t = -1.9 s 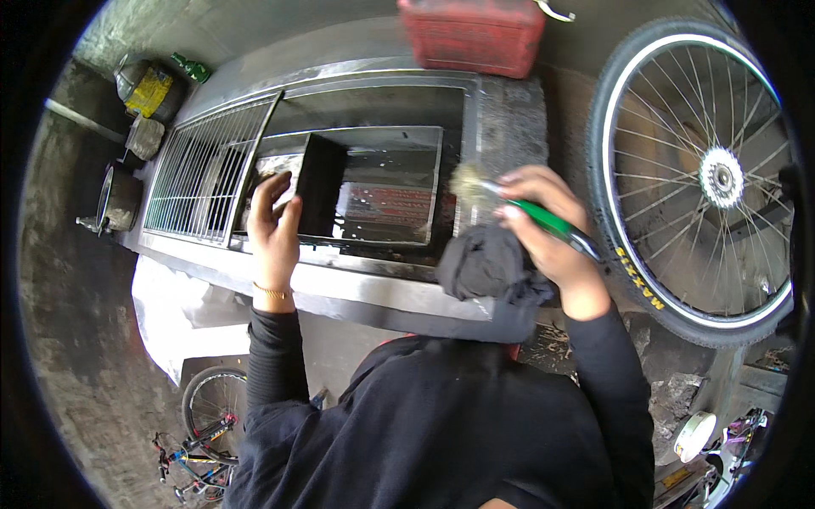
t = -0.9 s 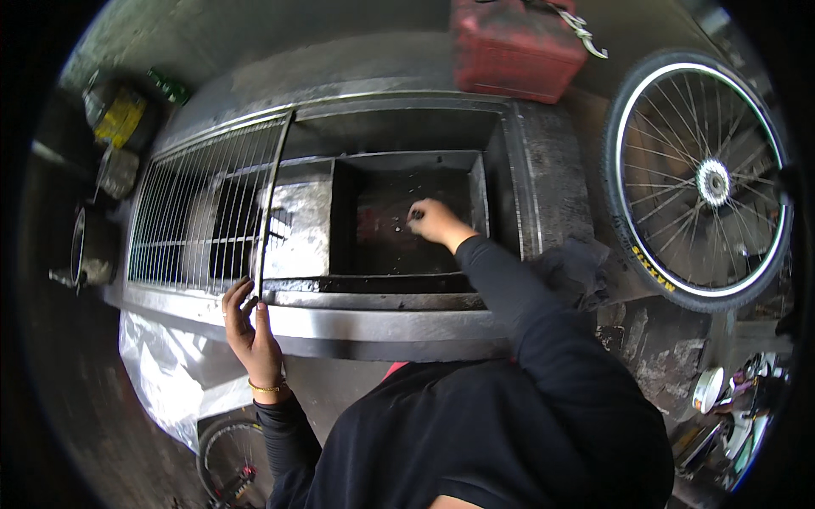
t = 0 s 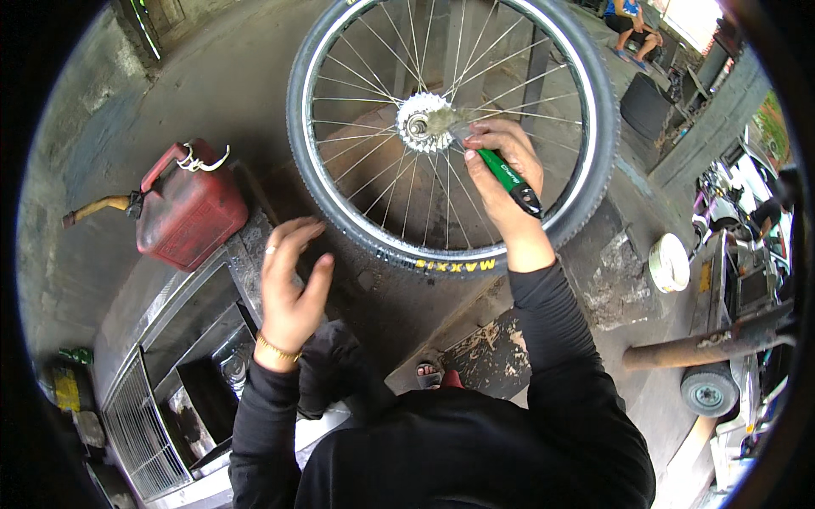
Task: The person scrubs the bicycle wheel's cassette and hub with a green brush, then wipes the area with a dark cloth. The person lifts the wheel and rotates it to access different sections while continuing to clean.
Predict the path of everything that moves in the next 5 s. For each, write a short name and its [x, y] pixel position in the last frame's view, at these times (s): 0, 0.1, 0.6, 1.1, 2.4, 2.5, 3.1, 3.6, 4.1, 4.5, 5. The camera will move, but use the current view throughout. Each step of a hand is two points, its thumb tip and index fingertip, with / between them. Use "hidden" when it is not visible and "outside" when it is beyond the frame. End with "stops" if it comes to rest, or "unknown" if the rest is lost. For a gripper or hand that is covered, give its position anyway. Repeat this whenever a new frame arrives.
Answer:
green-handled brush: [490, 159] [481, 142] [456, 196] [467, 165] [489, 159] [475, 173] [461, 150] [463, 154] [478, 122] [379, 249] [229, 374]
bicycle wheel with cassette: [439, 122] [439, 122] [439, 122] [433, 126] [431, 126] [433, 126] [430, 125] [427, 123] [422, 123] [430, 124] [430, 124]
left hand: [324, 258]/[319, 229] [356, 219]/[350, 189] [352, 221]/[344, 193] [404, 160]/[404, 112] [422, 156]/[397, 140] [424, 154]/[398, 139] [428, 151]/[400, 141] [433, 152]/[403, 145] [427, 149]/[396, 140] [215, 332]/[204, 317] [211, 497]/[200, 487]
right hand: [471, 152]/[474, 142] [463, 137]/[465, 125] [446, 190]/[446, 180] [452, 147]/[459, 137] [467, 126]/[486, 102] [456, 138]/[471, 115] [443, 138]/[441, 112] [442, 144]/[432, 120] [452, 114]/[450, 99] [353, 253]/[353, 241] [226, 385]/[220, 377]

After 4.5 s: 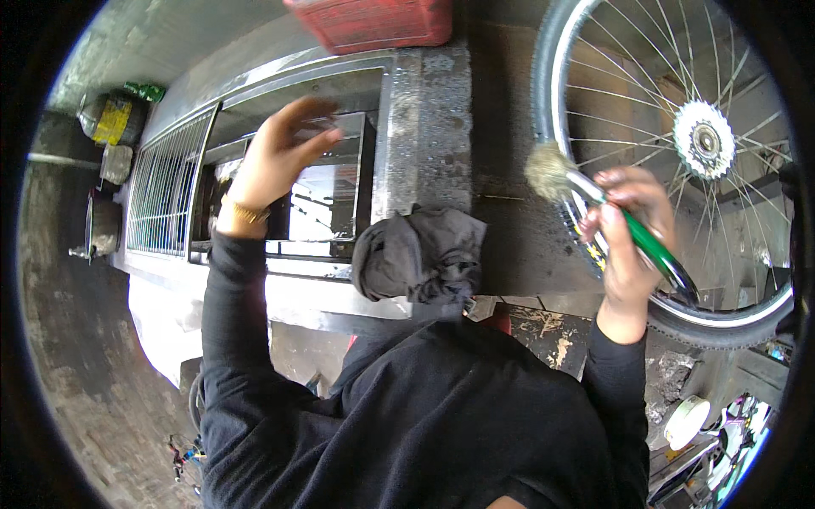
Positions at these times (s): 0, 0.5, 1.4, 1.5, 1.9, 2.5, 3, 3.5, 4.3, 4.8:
green-handled brush: [618, 219] [316, 177] [350, 220] [350, 220] [350, 220] [350, 220] hidden hidden hidden hidden
dark grey cloth: [420, 258] [420, 258] [420, 258] [420, 258] [439, 249] [436, 230] [603, 300] [610, 275] [618, 251] [657, 253]
left hand: [345, 134]/[341, 107] [199, 284]/[196, 267] [240, 252]/[241, 236] [254, 252]/[255, 237] [380, 257]/[373, 249] [389, 131]/[436, 159] [654, 246]/[662, 221] [669, 256]/[666, 239] [660, 230]/[655, 215] [681, 213]/[677, 214]
right hand: [609, 206]/[619, 196] [305, 188]/[303, 175] [369, 236]/[368, 224] [378, 245]/[375, 233] [446, 278]/[444, 267] [453, 237]/[484, 198] [737, 348]/[754, 316] [651, 282]/[666, 273] [688, 251]/[680, 245] [724, 248]/[718, 220]

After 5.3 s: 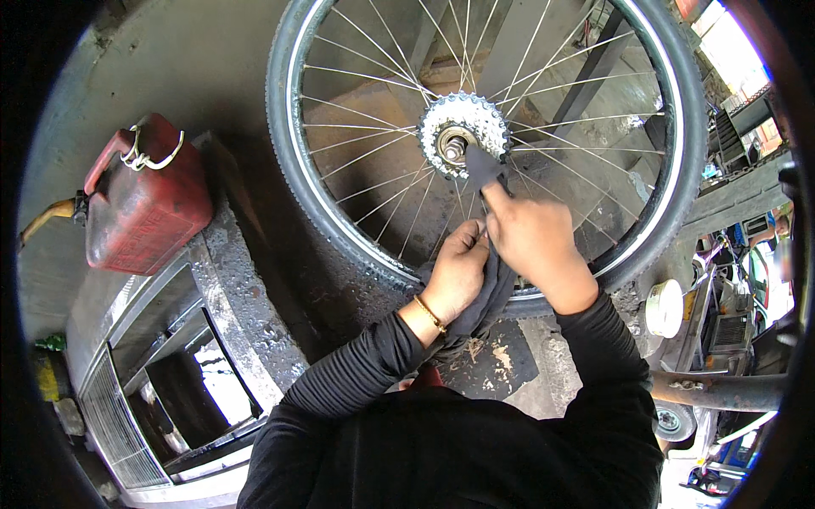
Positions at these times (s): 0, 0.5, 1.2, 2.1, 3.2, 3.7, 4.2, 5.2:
dark grey cloth: [488, 277] [481, 281] [485, 269] [468, 267] [453, 264] [457, 277] [459, 281] [440, 270]
left hand: [490, 235]/[497, 239] [476, 241]/[489, 238] [482, 222]/[489, 218] [451, 223]/[424, 182] [457, 184]/[422, 120] [458, 197]/[417, 143] [432, 200]/[410, 158] [386, 293]/[378, 270]
right hand: [496, 216]/[484, 179] [486, 214]/[485, 180] [491, 191]/[484, 149] [493, 209]/[489, 174] [474, 197]/[477, 159] [466, 223]/[472, 190] [480, 263]/[485, 221] [466, 197]/[452, 171]

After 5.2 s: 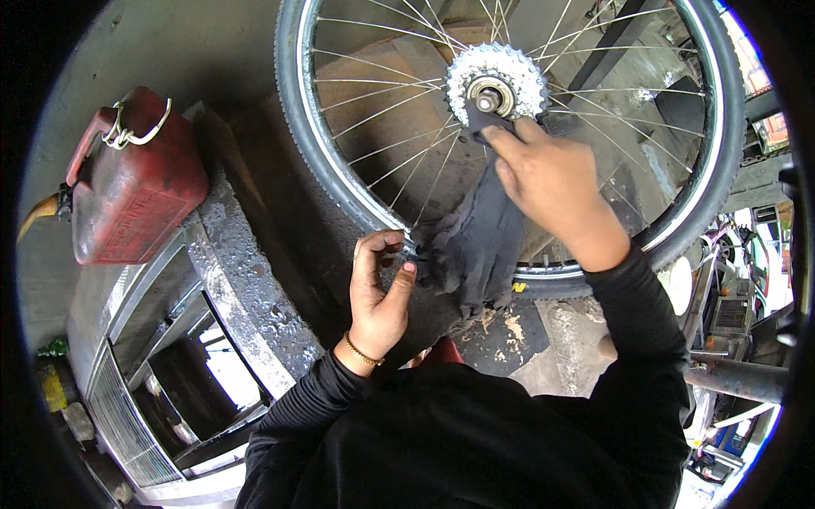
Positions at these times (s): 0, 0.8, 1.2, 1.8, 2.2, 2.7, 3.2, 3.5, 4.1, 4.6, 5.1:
dark grey cloth: [478, 242] [503, 238] [489, 240] [512, 284] [504, 257] [502, 209] [499, 205] [500, 206] [497, 203] [517, 195] [488, 203]
left hand: [411, 266]/[401, 241] [392, 285]/[383, 261] [399, 284]/[393, 257] [482, 279]/[487, 266] [466, 223]/[463, 214] [455, 138]/[455, 140] [456, 136]/[456, 147] [451, 141]/[450, 160] [444, 127]/[446, 151] [472, 137]/[466, 146] [426, 120]/[425, 132]
right hand: [503, 160]/[488, 130] [559, 151]/[548, 129] [540, 148]/[535, 117] [542, 249]/[545, 239] [553, 210]/[557, 196] [550, 130]/[560, 124] [540, 129]/[555, 122] [536, 133]/[556, 132] [534, 115]/[554, 119] [548, 79]/[566, 80] [518, 113]/[536, 110]

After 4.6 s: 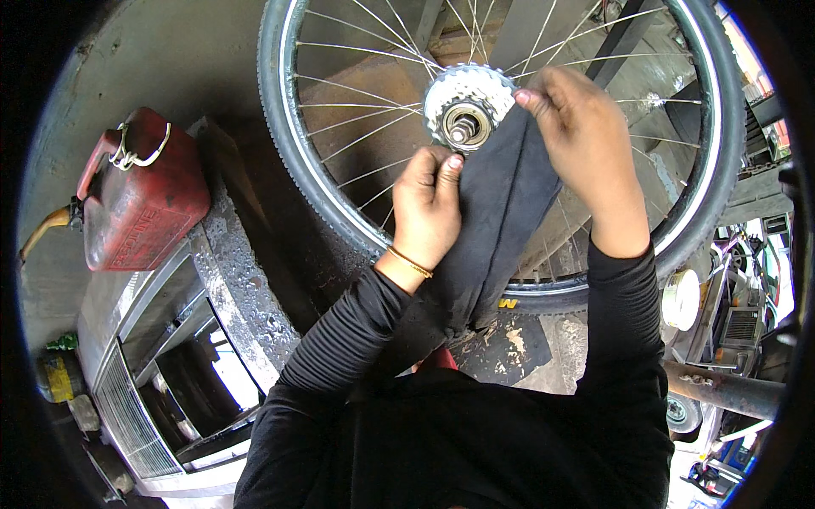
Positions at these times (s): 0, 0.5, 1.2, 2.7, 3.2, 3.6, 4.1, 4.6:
dark grey cloth: [497, 216] [468, 224] [465, 213] [453, 212] [466, 211] [446, 205] [450, 206] [407, 230]
left hand: [454, 157]/[448, 166] [410, 140]/[409, 152] [417, 133]/[411, 143] [400, 108]/[393, 118] [423, 127]/[413, 136] [381, 111]/[378, 128] [389, 106]/[385, 117] [364, 104]/[366, 118]
right hand: [525, 95]/[546, 94] [494, 133]/[515, 128] [528, 126]/[545, 121] [520, 132]/[537, 135] [551, 121]/[564, 128] [515, 126]/[532, 132] [534, 114]/[542, 116] [492, 200]/[507, 190]

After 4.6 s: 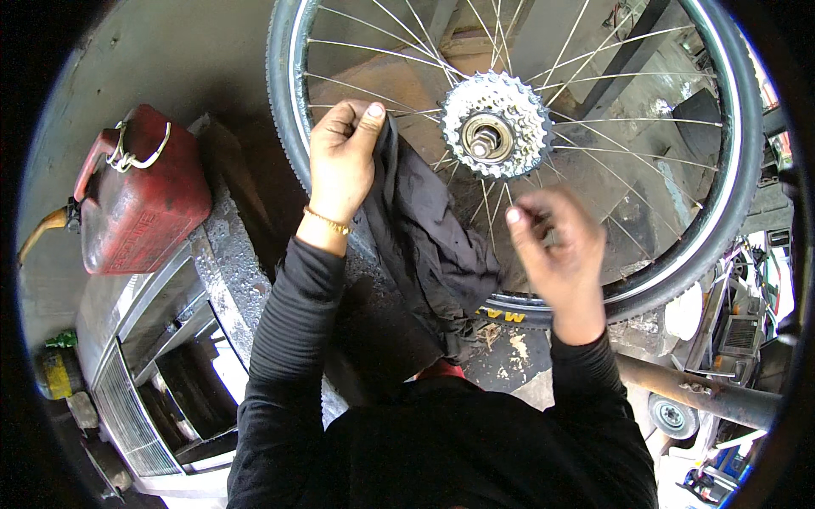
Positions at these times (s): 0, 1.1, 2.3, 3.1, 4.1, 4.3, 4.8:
dark grey cloth: [420, 242] [469, 300] [534, 226] [538, 226] [539, 210] [538, 205] [524, 222]
left hand: [380, 107]/[380, 122] [445, 263]/[435, 274] [508, 214]/[496, 199] [505, 213]/[498, 215] [511, 205]/[513, 208] [508, 200]/[506, 200] [506, 157]/[489, 116]
right hand: [511, 215]/[526, 205] [508, 295]/[516, 277] [553, 145]/[562, 135] [543, 129]/[549, 116] [517, 106]/[505, 68] [505, 98]/[502, 67] [525, 123]/[528, 107]

